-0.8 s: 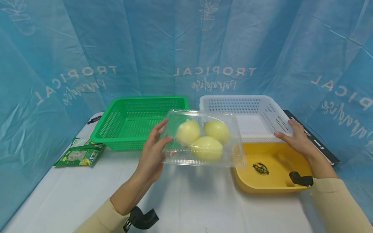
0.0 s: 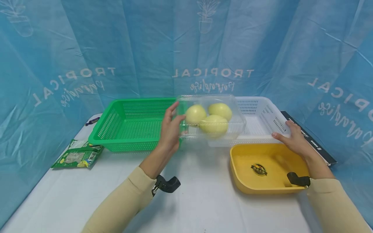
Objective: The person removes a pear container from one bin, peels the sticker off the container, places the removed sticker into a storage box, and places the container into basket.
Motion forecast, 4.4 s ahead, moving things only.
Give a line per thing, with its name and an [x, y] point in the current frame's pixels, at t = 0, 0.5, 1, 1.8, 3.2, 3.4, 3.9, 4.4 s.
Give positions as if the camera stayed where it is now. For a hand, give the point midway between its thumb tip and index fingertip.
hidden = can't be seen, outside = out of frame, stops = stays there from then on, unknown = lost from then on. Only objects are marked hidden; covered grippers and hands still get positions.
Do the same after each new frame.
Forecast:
clear plastic container of pears: [210, 117] [219, 112] [226, 110] [234, 114] [237, 122] stops
left hand: [178, 108] [189, 102] [198, 99] [211, 100] [217, 110] [217, 111] [216, 115] [214, 116]

